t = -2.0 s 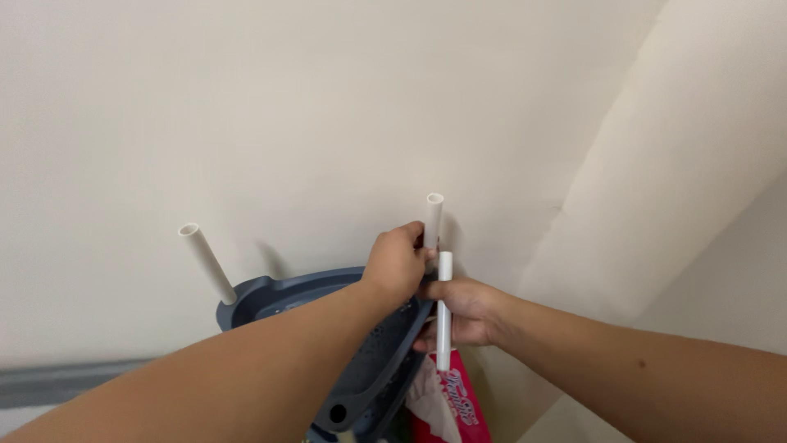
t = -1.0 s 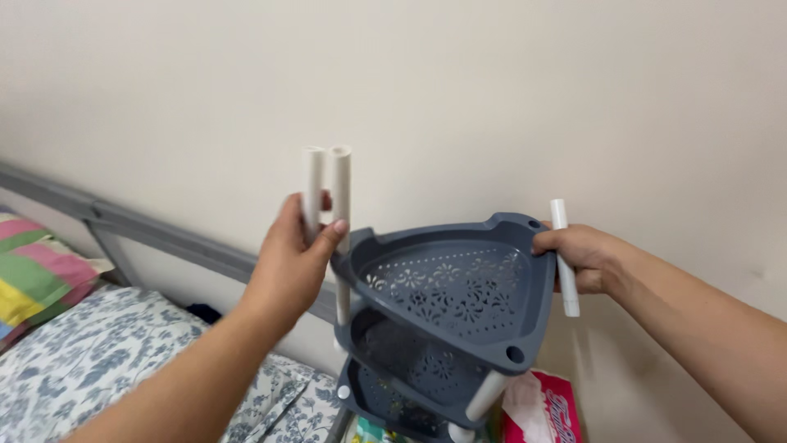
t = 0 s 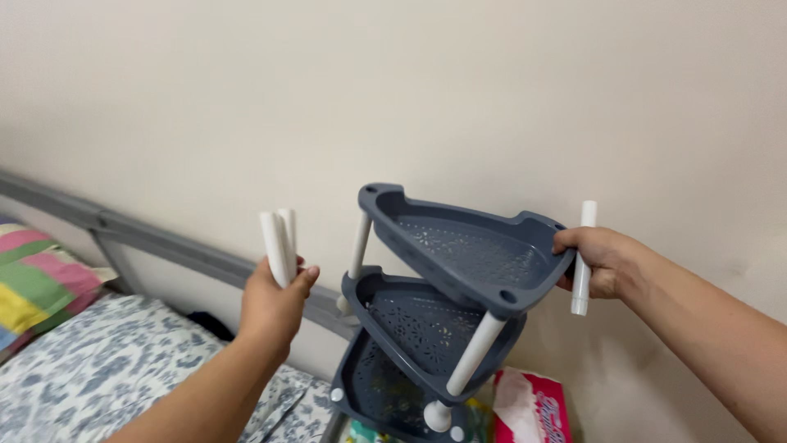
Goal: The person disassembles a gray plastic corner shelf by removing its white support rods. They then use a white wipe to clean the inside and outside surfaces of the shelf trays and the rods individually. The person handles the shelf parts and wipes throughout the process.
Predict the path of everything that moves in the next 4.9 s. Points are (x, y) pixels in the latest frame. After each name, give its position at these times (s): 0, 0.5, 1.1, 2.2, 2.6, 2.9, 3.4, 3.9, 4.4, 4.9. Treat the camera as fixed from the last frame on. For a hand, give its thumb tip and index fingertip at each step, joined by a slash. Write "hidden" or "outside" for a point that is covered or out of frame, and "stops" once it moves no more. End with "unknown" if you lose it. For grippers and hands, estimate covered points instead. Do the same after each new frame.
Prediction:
gray triangular tray with open corner holes: (465, 252) (480, 253) (490, 250) (253, 272) (283, 263) (318, 271) (406, 301) (384, 339) (393, 357) (410, 356)
gray triangular tray with white feet: (424, 332) (432, 328) (441, 311) (230, 366) (253, 350) (262, 340) (314, 332) (284, 346) (283, 386) (299, 378)
white plastic rod: (584, 257) (602, 285) (619, 295) (440, 346) (427, 340) (403, 383) hidden hidden hidden hidden
white plastic rod: (274, 250) (341, 218) (378, 373) (429, 401) stops
white plastic rod: (289, 246) (352, 216) (388, 370) (403, 406) stops
white plastic rod: (359, 244) (381, 231) (403, 220) (133, 293) (176, 272) (215, 251) (309, 226) (294, 237) (292, 286) (297, 271)
white plastic rod: (475, 353) (483, 360) (475, 353) (257, 397) (287, 373) (310, 378) (358, 404) outside hidden hidden
left hand: (313, 267)/(301, 263) (357, 241)/(347, 241) (391, 380)/(380, 371) (196, 369)/(194, 362) (227, 350)/(223, 346) (246, 337)/(236, 334) (292, 324)/(274, 309) (257, 324)/(231, 312) (292, 220)/(317, 255) (329, 238)/(343, 257)
right hand: (554, 245)/(550, 247) (572, 268)/(563, 268) (591, 275)/(586, 275) (420, 340)/(426, 333) (437, 357)/(435, 325) (454, 343)/(449, 323) (406, 213)/(403, 207) (331, 205)/(326, 240) (289, 239)/(294, 262) (311, 238)/(335, 266)

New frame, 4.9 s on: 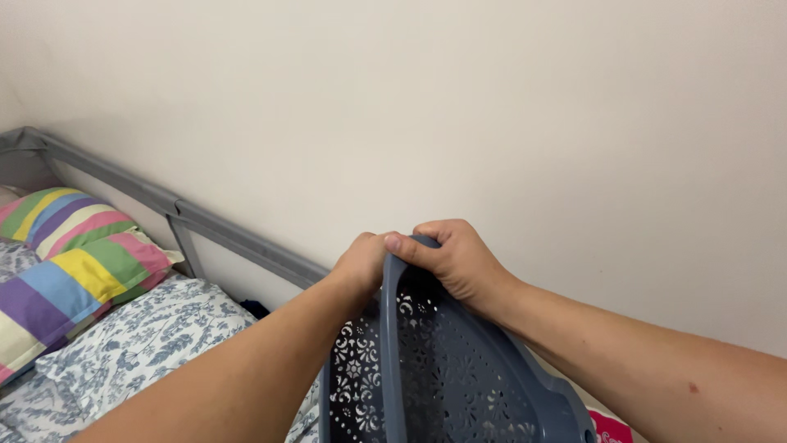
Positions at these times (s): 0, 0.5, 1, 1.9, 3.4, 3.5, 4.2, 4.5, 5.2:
gray triangular tray with open corner holes: (473, 369) (500, 360) (499, 365) (513, 358) (536, 325) (538, 333) (602, 322) (568, 301) (467, 378)
gray triangular tray with white feet: (357, 375) (367, 377) (374, 367) (383, 366) (394, 324) (386, 335) (378, 372) (388, 344) (296, 425)
white plastic rod: (366, 270) (373, 255) (380, 239) hidden hidden hidden hidden hidden (356, 303)
white plastic rod: hidden hidden hidden (430, 245) (460, 241) (460, 236) (429, 250) (351, 238) (243, 317)
white plastic rod: hidden hidden hidden outside (372, 377) (363, 394) (421, 411) (443, 417) outside
left hand: (396, 241)/(406, 262) (407, 216)/(419, 262) (381, 208)/(385, 251) (426, 203)/(443, 213) (445, 214)/(461, 224) (458, 198)/(479, 218) (427, 205)/(428, 265) (332, 195)/(362, 244) (212, 278)/(254, 325)
right hand: (389, 238)/(407, 269) (411, 208)/(409, 253) (437, 188)/(424, 230) (474, 197)/(461, 215) (525, 226)/(507, 246) (515, 225)/(497, 243) (541, 220)/(544, 232) (573, 210)/(563, 241) (518, 331)/(525, 353)

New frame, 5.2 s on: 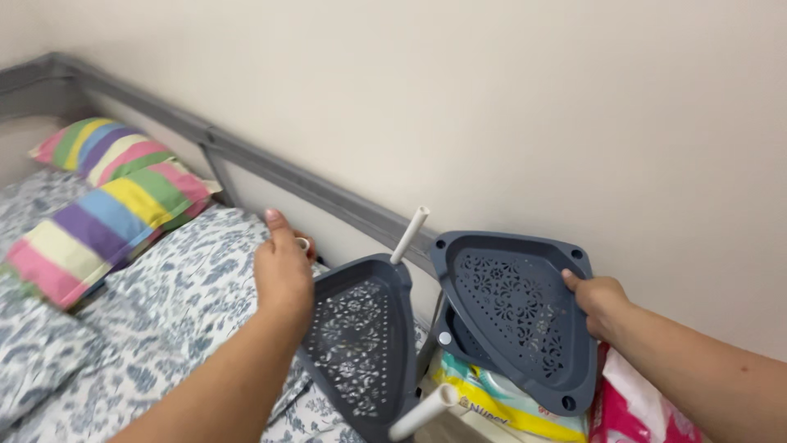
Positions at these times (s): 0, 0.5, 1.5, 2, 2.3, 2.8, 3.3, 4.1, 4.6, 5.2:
gray triangular tray with open corner holes: (516, 310) (499, 336) (305, 264) (207, 359) (223, 416) (229, 430) (226, 441) stops
gray triangular tray with white feet: (357, 345) (356, 340) (190, 387) outside outside outside (157, 435) (361, 217) (419, 171) (387, 210)
gray triangular tray with white corner caps: (461, 338) (510, 346) (334, 298) (242, 399) outside outside hidden hidden hidden hidden
white plastic rod: hidden hidden (293, 326) (199, 418) outside hidden hidden hidden hidden hidden
white plastic rod: hidden hidden (332, 333) (243, 426) outside hidden hidden hidden hidden hidden
white plastic rod: hidden hidden (299, 331) (205, 423) outside hidden hidden hidden hidden hidden
white plastic rod: (409, 235) (407, 246) (170, 279) (38, 419) outside outside (100, 317) (299, 68) (322, 71) (240, 179)
white plastic rod: (301, 246) (311, 258) (58, 368) outside outside outside outside (259, 253) (244, 252) (216, 157)
white plastic rod: (423, 412) (413, 413) (268, 393) outside outside outside (238, 437) (404, 341) (468, 325) (467, 333)
left hand: (270, 208)/(311, 254) (289, 224)/(322, 267) (1, 357)/(83, 363) outside outside outside outside (268, 261)/(257, 262) (255, 214)/(265, 245) (234, 152)/(241, 175)
right hand: (564, 269)/(568, 291) (552, 322)/(561, 308) (367, 245)/(367, 237) (273, 339)/(276, 341) (279, 381)/(278, 374) (288, 396)/(295, 355) (274, 339)/(279, 338) (398, 201)/(392, 202) (452, 162)/(447, 152) (404, 190)/(399, 173)

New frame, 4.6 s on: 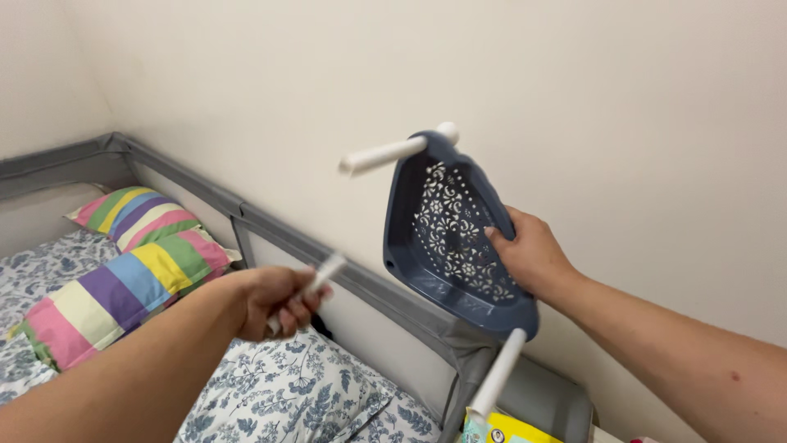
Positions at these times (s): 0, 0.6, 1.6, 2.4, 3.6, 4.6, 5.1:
gray triangular tray with white feet: (457, 234) (429, 265) (443, 247) (558, 231) (270, 319) (299, 423) (253, 390)
white plastic rod: (384, 155) (318, 231) (334, 287) (525, 364) outside outside outside
white plastic rod: (305, 293) (304, 213) (317, 277) (522, 354) outside outside outside
white plastic rod: (497, 375) (497, 382) (480, 370) (536, 388) outside outside outside
left hand: (316, 263)/(322, 289) (318, 210)/(317, 228) (349, 260)/(351, 278) (564, 371)/(557, 390) (221, 430)/(228, 435) outside (197, 374)/(165, 355)
right hand: (486, 228)/(480, 220) (445, 248)/(440, 235) (469, 237)/(468, 226) (606, 240)/(607, 231) (301, 305)/(303, 305) (317, 406)/(317, 405) (279, 367)/(279, 358)

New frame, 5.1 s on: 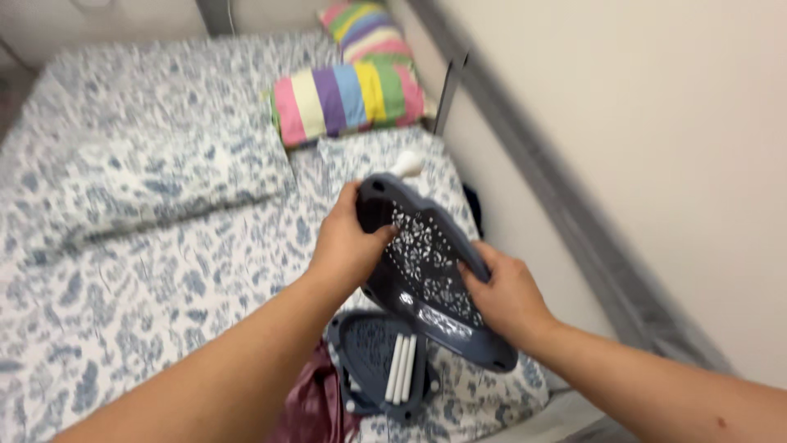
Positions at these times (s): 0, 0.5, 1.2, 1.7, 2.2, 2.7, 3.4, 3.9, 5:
gray triangular tray with white feet: (428, 271) (463, 281) (644, 258) outside outside outside outside outside outside
left hand: (389, 227)/(369, 194) (408, 167)/(413, 137) (538, 163)/(538, 153) (738, 349)/(719, 341) (679, 372)/(662, 378) (638, 354)/(624, 359) (709, 434)/(682, 433) (674, 433)/(645, 427) outside
right hand: (461, 265)/(462, 255) (577, 189)/(518, 204) outside outside outside outside outside outside outside

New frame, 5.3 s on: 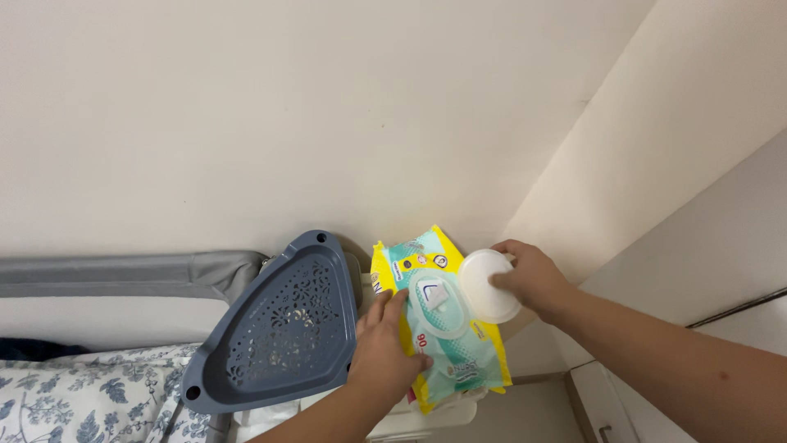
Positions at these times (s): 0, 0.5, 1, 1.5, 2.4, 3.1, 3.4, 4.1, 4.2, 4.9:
gray triangular tray with white feet: (283, 332) (283, 332) (283, 332) (283, 332) (278, 340) (101, 356) (25, 413) outside outside outside
yellow and teal wet wipes pack: (440, 317) (439, 317) (434, 316) (423, 312) (358, 384) stops
white wet wipe: (433, 294) (433, 294) (430, 293) (434, 291) (363, 252) (203, 273) (191, 209) outside (14, 351) (39, 204)
left hand: (427, 369)/(403, 291) (430, 362)/(405, 293) (430, 362)/(408, 299) (421, 360)/(393, 299) (234, 373)/(220, 373) (105, 415)/(136, 336) (50, 430)/(90, 343) (23, 424)/(48, 348) (16, 425)/(43, 345) outside
right hand: (492, 281)/(489, 256) (458, 308)/(433, 304) (443, 301)/(444, 299) (450, 283)/(460, 281) (358, 235)/(340, 238) (182, 340)/(178, 312) (167, 265)/(157, 220) outside outside (57, 226)/(32, 215)

